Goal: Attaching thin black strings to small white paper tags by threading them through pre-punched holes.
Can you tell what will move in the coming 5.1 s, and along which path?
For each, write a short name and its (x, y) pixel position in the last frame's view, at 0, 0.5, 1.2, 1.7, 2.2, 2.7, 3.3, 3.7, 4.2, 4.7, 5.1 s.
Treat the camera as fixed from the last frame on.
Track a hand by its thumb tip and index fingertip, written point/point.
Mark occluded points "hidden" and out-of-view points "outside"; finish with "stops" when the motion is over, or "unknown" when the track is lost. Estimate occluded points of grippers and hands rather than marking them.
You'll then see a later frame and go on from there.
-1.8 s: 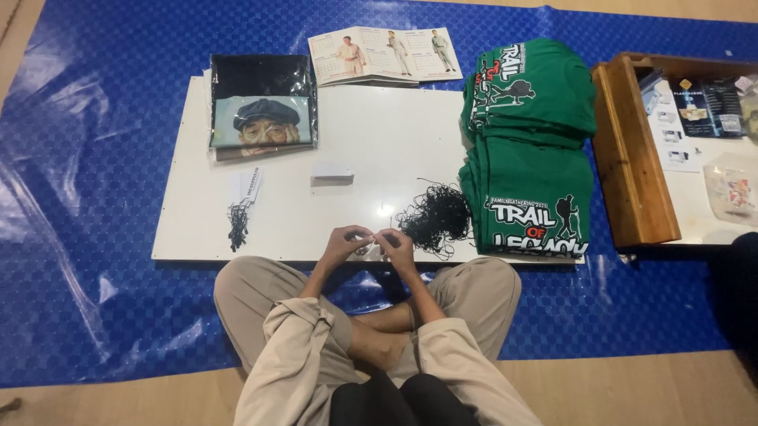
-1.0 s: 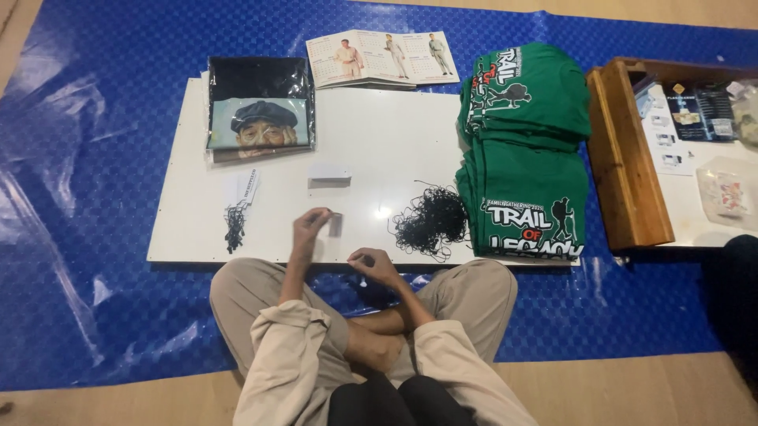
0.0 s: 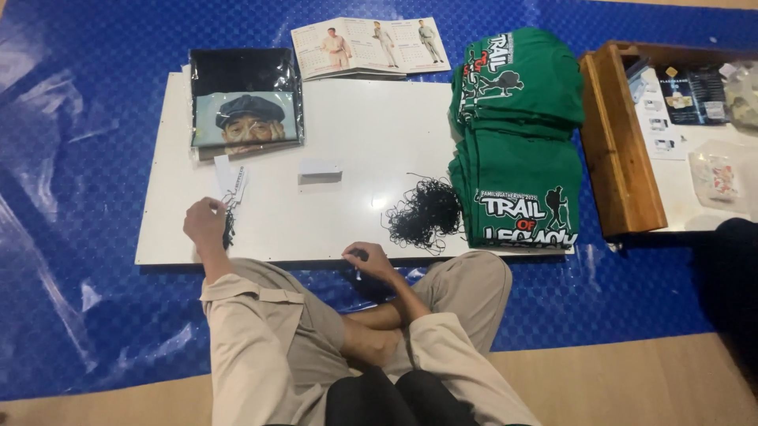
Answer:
thin black string: hidden hidden hidden (358, 234) (355, 230) (345, 216) stops
left hand: (221, 206)/(219, 206) (244, 209)/(228, 201) (340, 237)/(339, 233) (356, 237)/(357, 228) (351, 229)/(348, 225) (309, 204)/(312, 205) (342, 237)/(341, 227) (357, 312)/(350, 301) (356, 308)/(350, 308) (371, 312)/(367, 311) (364, 254)/(358, 257)
right hand: (342, 254)/(342, 253) (421, 211)/(420, 207) (426, 208)/(427, 204) (359, 235)/(358, 234) (361, 235)/(363, 232) (373, 230)/(372, 226) (366, 232)/(366, 228) stops

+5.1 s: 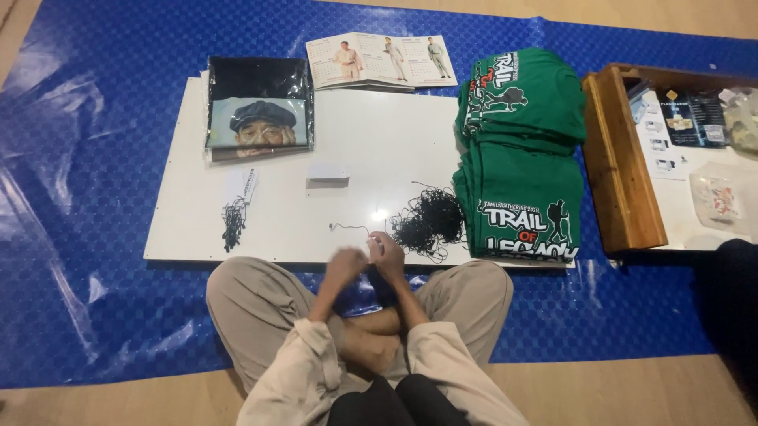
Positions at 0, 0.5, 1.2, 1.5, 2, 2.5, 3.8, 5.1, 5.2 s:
white paper tag: hidden hidden hidden hidden (342, 172) (326, 180) (360, 246) stops
left hand: (370, 261)/(364, 264) (327, 184)/(333, 169) (327, 179)/(331, 176) (327, 179)/(333, 174) (325, 177)/(334, 173) (337, 187)/(340, 178) (365, 240)/(370, 234) (373, 243)/(375, 235) (372, 242)/(375, 234)

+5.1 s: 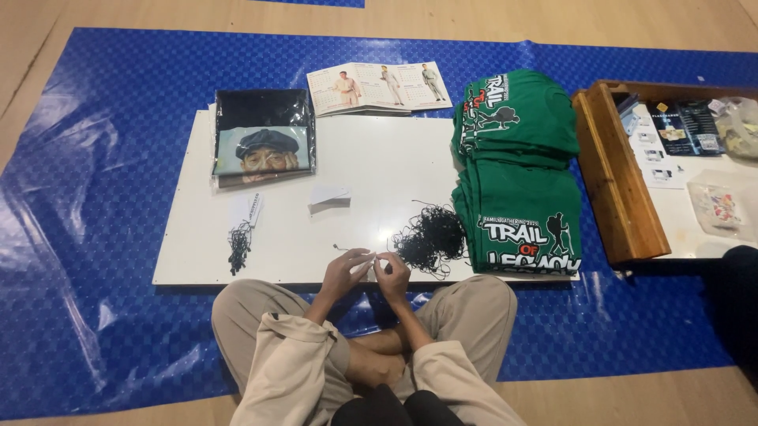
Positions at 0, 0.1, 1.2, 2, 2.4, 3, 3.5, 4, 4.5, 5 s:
thin black string: (353, 250) (353, 250) (362, 249) (355, 241) (360, 242) (363, 242) (372, 253) (371, 260) stops
white paper tag: (360, 266) (360, 267) (352, 258) (321, 246) (330, 245) (336, 251) (351, 271) (352, 279) stops
left hand: (373, 265)/(375, 257) (372, 264)/(375, 256) (349, 244)/(348, 239) (319, 233)/(318, 233) (319, 231)/(319, 232) (322, 229)/(323, 230) (342, 234)/(341, 235) (358, 247)/(356, 247) (368, 252)/(368, 248) (370, 258)/(366, 248)
right hand: (375, 259)/(376, 257) (375, 258)/(375, 256) (373, 257)/(374, 256) (391, 250)/(392, 249) (388, 248)/(393, 247) (398, 245)/(397, 242) (395, 247)/(393, 241) (387, 250)/(384, 246) (380, 253)/(381, 249) (370, 257)/(373, 252)

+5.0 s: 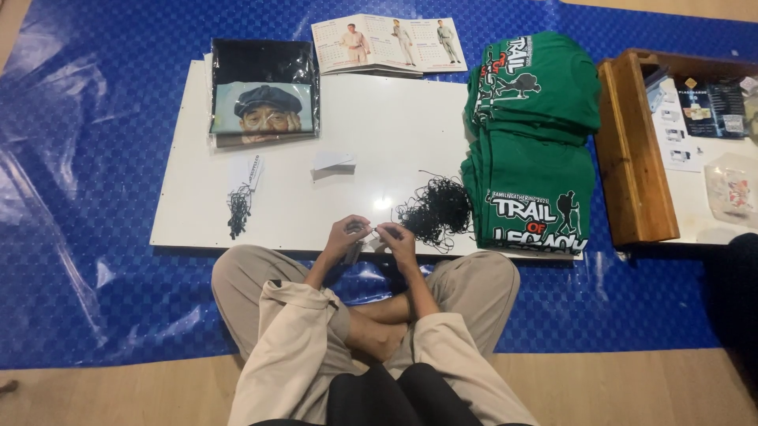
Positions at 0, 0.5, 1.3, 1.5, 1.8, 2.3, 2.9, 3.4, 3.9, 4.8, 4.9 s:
thin black string: (372, 234) (372, 234) (373, 234) (372, 233) (359, 230) (344, 223) (341, 222) (270, 165) (239, 196) hidden hidden
white paper tag: (353, 252) (353, 252) (354, 254) (354, 253) (354, 259) (356, 256) (364, 242) (273, 192) (244, 174) hidden hidden
left hand: (374, 230)/(370, 220) (374, 231)/(369, 221) (376, 234)/(372, 224) (375, 233)/(373, 228) (366, 220)/(364, 217) (335, 204)/(333, 203) (333, 210)/(324, 199) (270, 158)/(266, 149) (230, 197)/(233, 193) (253, 206)/(222, 207) (253, 207)/(223, 207)
right hand: (374, 230)/(377, 225) (375, 228)/(377, 224) (374, 230)/(377, 226) (374, 230)/(375, 224) (355, 249)/(357, 242) (355, 256)/(355, 253) (368, 241)/(366, 238) (371, 241)/(367, 235) stops

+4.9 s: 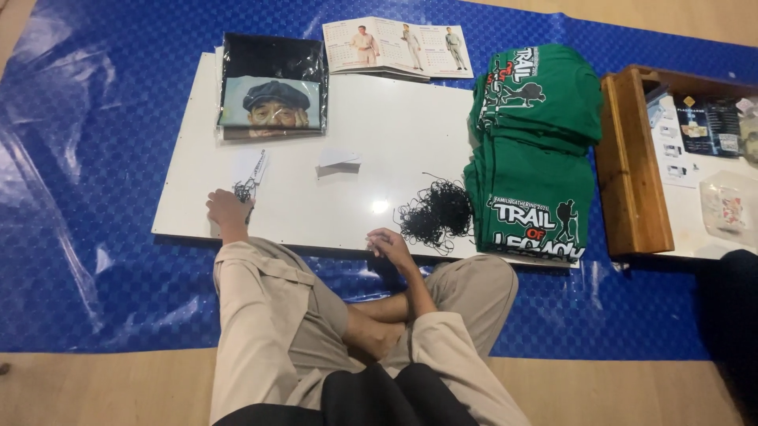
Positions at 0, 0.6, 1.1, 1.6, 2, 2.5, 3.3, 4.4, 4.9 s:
bunch of white tags with black strings: (245, 186) (246, 188) (246, 189) (244, 191) (244, 192) (243, 192) (242, 189) (230, 149) (233, 190)
left hand: (253, 200)/(223, 198) (239, 215)/(232, 212) (248, 212)/(235, 210) (241, 205)/(229, 205) (244, 212)/(235, 213) (238, 214)/(229, 208) (242, 205)/(239, 204) (220, 138)/(224, 152) (230, 211)/(228, 215)

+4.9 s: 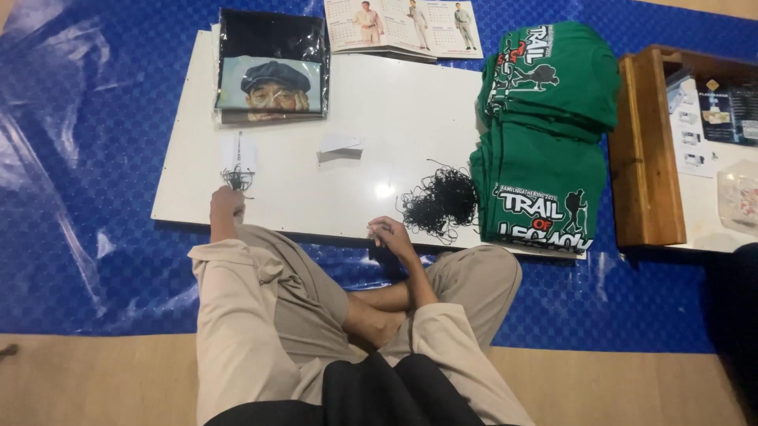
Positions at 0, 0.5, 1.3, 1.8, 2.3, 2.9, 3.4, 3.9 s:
thin black string: hidden hidden hidden (408, 203) (403, 206) (379, 215) (377, 219) (372, 200)
left hand: (236, 194)/(234, 198) (238, 216)/(229, 212) (325, 209)/(327, 199) (356, 220)/(358, 220) (372, 226)/(373, 221) (380, 221)/(378, 217) (378, 223)/(378, 217) (351, 190)/(349, 189)
right hand: (373, 227)/(369, 222) (397, 223)/(394, 218) (449, 204)/(446, 198) (403, 206)/(406, 203) (398, 205)/(401, 205) (377, 218)/(379, 218) (376, 221)/(376, 221) (394, 209)/(395, 205)

